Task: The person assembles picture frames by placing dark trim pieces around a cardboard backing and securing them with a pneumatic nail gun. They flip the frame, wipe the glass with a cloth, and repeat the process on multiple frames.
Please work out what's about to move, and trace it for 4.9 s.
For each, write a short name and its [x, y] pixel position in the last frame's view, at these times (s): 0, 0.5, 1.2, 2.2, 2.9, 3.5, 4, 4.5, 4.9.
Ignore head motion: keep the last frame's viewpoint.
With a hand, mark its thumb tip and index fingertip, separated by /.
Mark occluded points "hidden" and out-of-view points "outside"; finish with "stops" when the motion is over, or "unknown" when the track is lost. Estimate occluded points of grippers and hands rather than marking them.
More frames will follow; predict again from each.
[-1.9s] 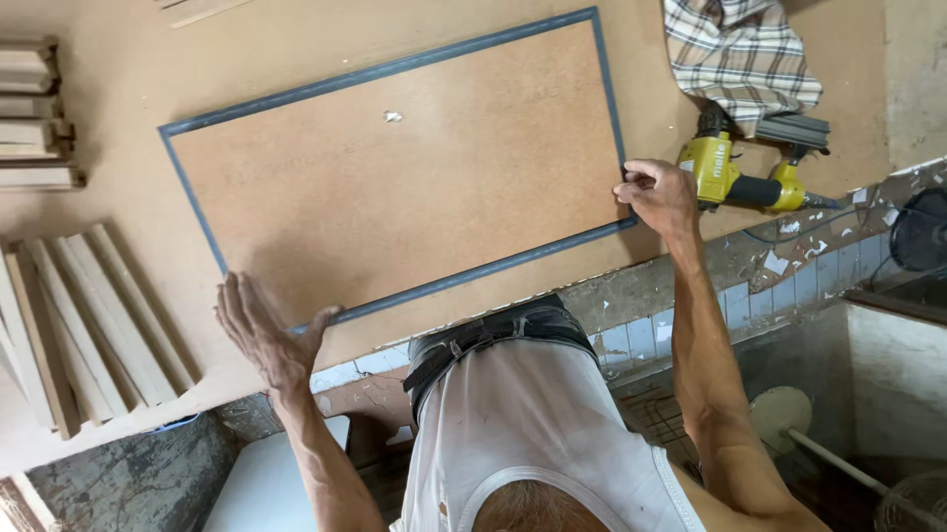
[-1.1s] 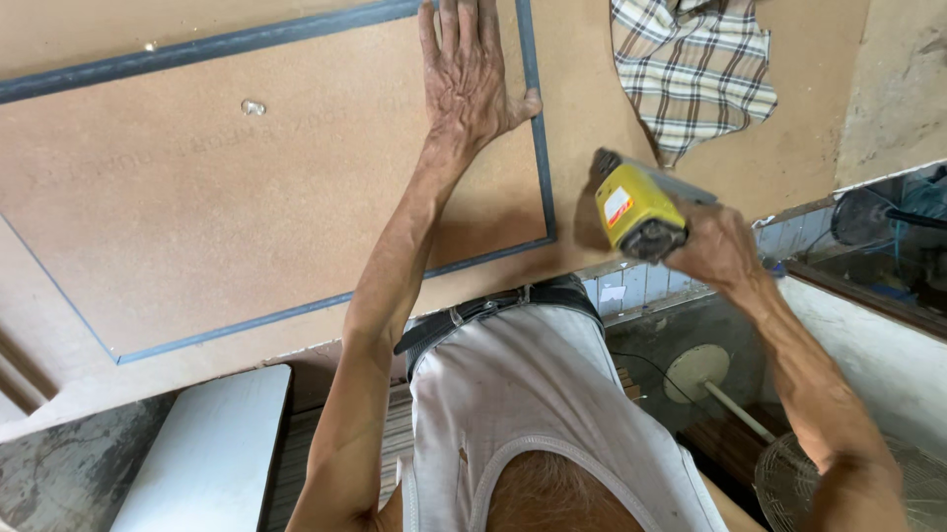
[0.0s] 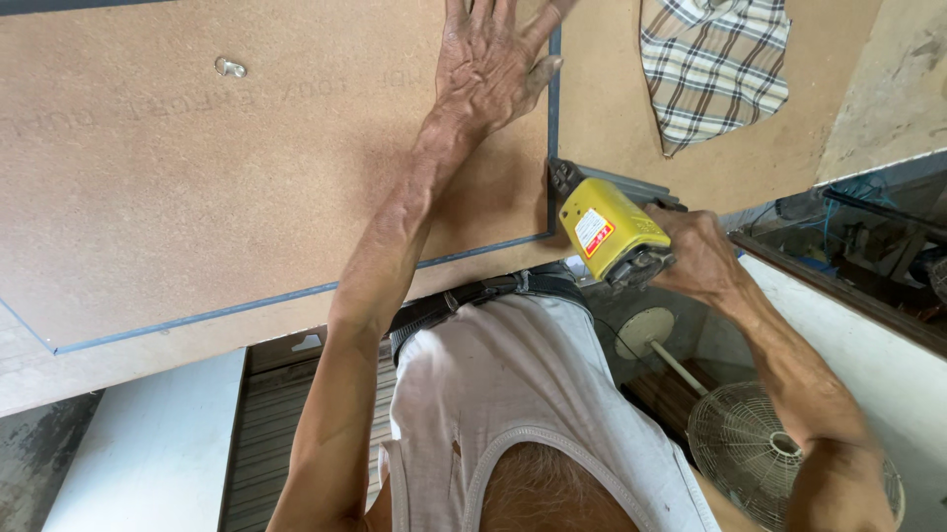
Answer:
picture frame with brown backing board: [274, 155] [276, 152] [246, 141] [253, 164] [236, 166] [186, 161] [167, 178] [130, 181] [138, 192]
yellow pneumatic nail gun: [614, 229] [623, 152] [652, 132] [525, 74] [426, 52] [298, 82] [94, 50] [24, 98] outside
left hand: [555, 58]/outside [530, 43]/[561, 29] [293, 14]/outside [49, 106]/outside [80, 96]/outside [81, 88]/outside [83, 82]/outside [69, 152]/outside [85, 182]/[11, 145]
right hand: [627, 260]/[633, 219] [632, 193]/[645, 144] [627, 187]/[629, 152] [515, 123]/[512, 78] [424, 114]/[425, 74] [320, 159]/[315, 106] [162, 139]/[155, 86] [121, 185]/[95, 122] [59, 201]/[28, 139]

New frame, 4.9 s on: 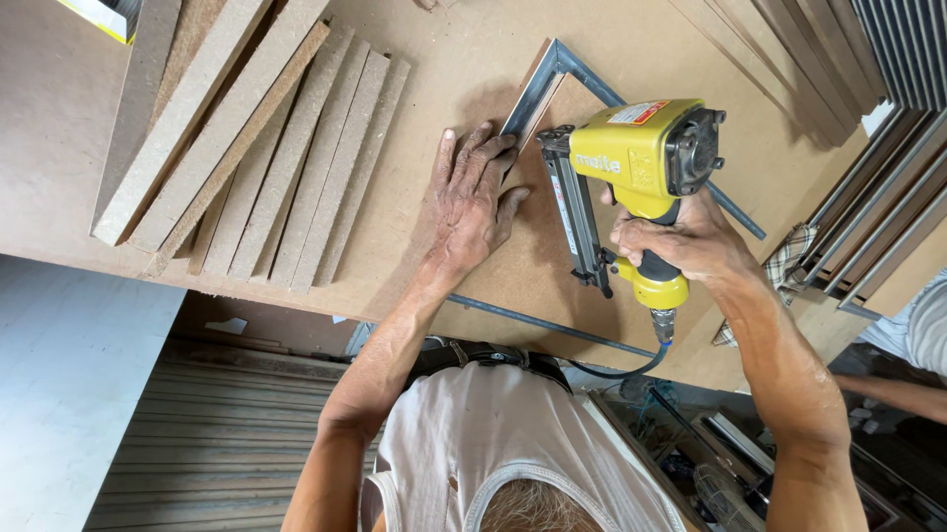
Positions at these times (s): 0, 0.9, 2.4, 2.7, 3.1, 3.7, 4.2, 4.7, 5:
picture frame with brown backing board: [592, 236] [588, 228] [596, 235] [585, 224] [576, 238] [563, 236] [546, 236] [540, 224] [548, 200]
yellow pneumatic nail gun: [639, 185] [574, 275] [571, 362] [617, 383] [620, 382] [660, 403] [662, 401] [678, 402] [701, 357]
left hand: [522, 194]/[515, 153] [479, 262]/[466, 236] [459, 273]/[480, 257] [511, 294]/[531, 279] [534, 313]/[559, 296] [565, 321]/[587, 308] [593, 332]/[612, 319] [597, 329]/[611, 318] [599, 324]/[612, 301]
right hand: [617, 238]/[612, 195] [574, 313]/[564, 274] [553, 386]/[557, 369] [589, 402]/[591, 375] [590, 401]/[592, 377] [625, 418]/[630, 394] [628, 419]/[631, 395] [646, 416]/[649, 393] [681, 359]/[682, 344]

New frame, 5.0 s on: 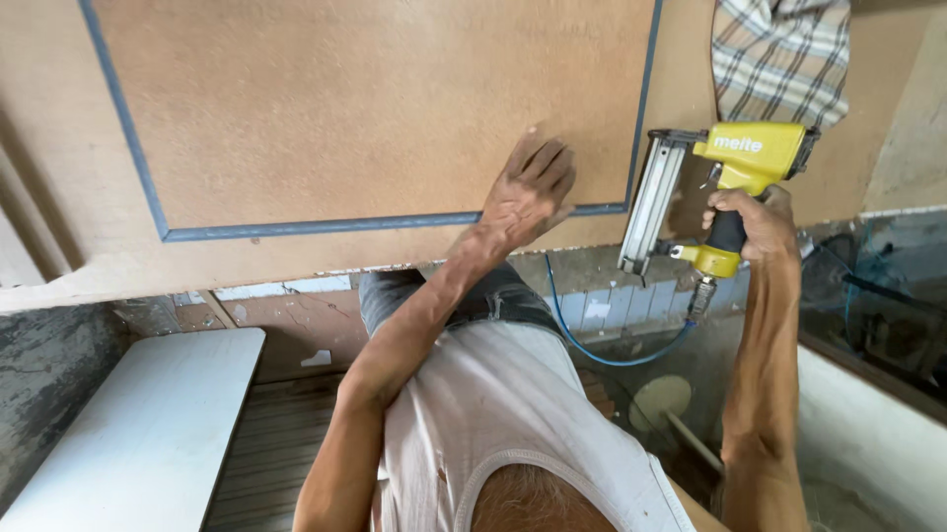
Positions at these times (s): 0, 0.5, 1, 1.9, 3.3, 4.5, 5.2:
picture frame with brown backing board: [377, 89] [396, 80] [572, 107] [772, 156] outside hidden hidden
yellow pneumatic nail gun: [732, 180] [717, 143] stops
picture frame with glass and white mat: hidden hidden hidden hidden outside outside [378, 77]
left hand: [553, 205]/[554, 168] [184, 44]/[119, 57] [258, 212]/[305, 195] outside [318, 133]/[294, 108] outside [158, 181]/[128, 104]
right hand: [717, 199]/[717, 178] [618, 61]/[646, 64] [645, 318]/[624, 287] [800, 343]/[795, 316] outside outside [531, 179]/[538, 137]

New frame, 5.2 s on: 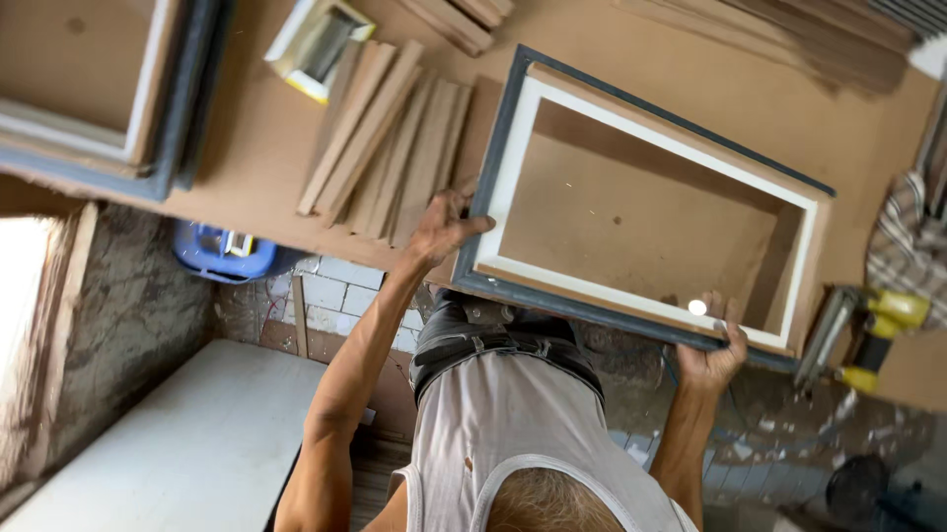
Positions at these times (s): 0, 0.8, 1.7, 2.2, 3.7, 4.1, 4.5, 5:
plaid cloth: [910, 244] [910, 271] [698, 256] [533, 198] [600, 217] [506, 183] [621, 224] [662, 223]
picture frame with glass and white mat: [651, 214] [635, 227] [659, 225] [674, 229] [678, 212] [671, 210] [664, 209] [658, 228]
left hand: [488, 230]/[487, 177] [485, 190]/[448, 208] [516, 140]/[519, 110] [521, 137]/[520, 110] [526, 136]/[519, 99] unknown
right hand: [734, 317]/[734, 289] [872, 262]/[920, 250] [701, 251]/[754, 211] [520, 239]/[524, 169] [607, 253]/[621, 183] [483, 252]/[509, 180] [595, 282]/[613, 210] [664, 255]/[702, 209]

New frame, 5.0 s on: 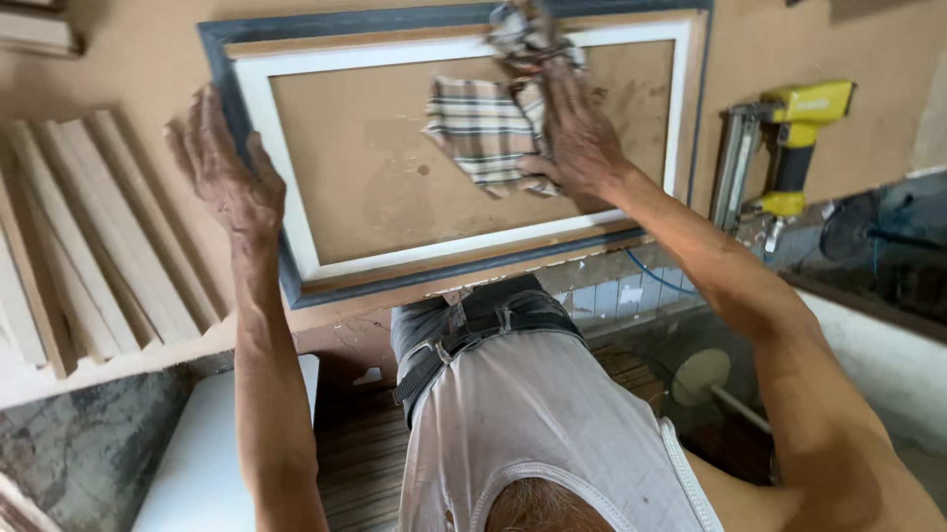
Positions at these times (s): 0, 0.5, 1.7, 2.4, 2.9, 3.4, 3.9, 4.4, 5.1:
yellow pneumatic nail gun: [789, 140] [789, 140] [789, 140] [789, 140] [789, 140] [789, 140] [788, 129] [796, 138] [778, 56]
plaid cloth: [503, 106] [544, 115] [810, 93] [810, 93] [801, 123] [821, 62] outside stops
picture frame with glass and white mat: [466, 148] [489, 127] [477, 139] [477, 139] [477, 139] [477, 139] [477, 139] [477, 139] [441, 134]
short wooden strip: hidden hidden hidden hidden hidden [63, 120] [132, 164] [214, 143] [257, 156]
left hand: [252, 106]/[202, 62] [253, 105]/[197, 55] [22, 3]/[1, 27] unknown
right hand: [499, 167]/[534, 74] [489, 179]/[538, 99] [779, 171]/[793, 156] [810, 171]/[792, 158] [818, 159]/[807, 146] [875, 90]/[891, 78] [861, 145]/[819, 131] [884, 102]/[872, 112] [841, 51]/[860, 17]

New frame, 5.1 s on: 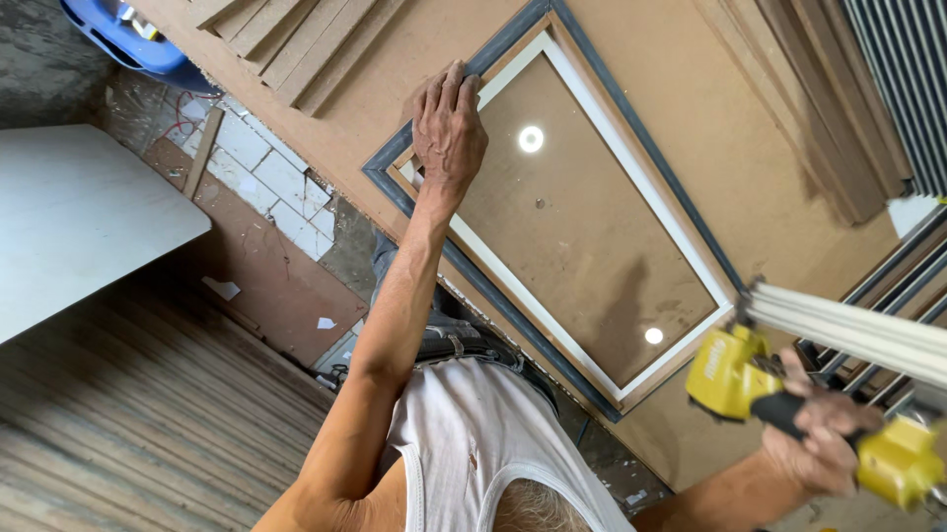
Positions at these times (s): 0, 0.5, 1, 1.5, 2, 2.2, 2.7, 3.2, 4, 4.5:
yellow pneumatic nail gun: [784, 387] [627, 157] [601, 122] [601, 128] [534, 177] [537, 173] [555, 195] [703, 454] [686, 442] [686, 442]
picture frame with glass and white mat: [570, 222] [555, 212] [552, 214] [552, 215] [554, 215] [555, 223] [554, 223] [581, 235] [562, 234] [568, 242]
short wooden strip: [462, 100] [472, 128] [485, 121] [486, 120] [484, 104] [490, 102] [486, 100] [456, 89] [468, 80] [476, 85]
left hand: [465, 98]/[470, 75] [481, 115]/[477, 84] [489, 118]/[480, 90] [489, 119]/[480, 92] [439, 168]/[427, 140] [453, 171]/[431, 137] [435, 159]/[428, 139] [400, 131]/[403, 129] [379, 117]/[378, 120] [428, 120]/[416, 93]
right hand: [808, 419]/[830, 412] [629, 197]/[637, 187] [607, 161]/[617, 151] [609, 164]/[618, 147] [542, 221]/[549, 210] [543, 215]/[547, 202] [564, 243]/[568, 225] [733, 497]/[730, 495] [659, 362]/[685, 363] [712, 298]/[741, 283]

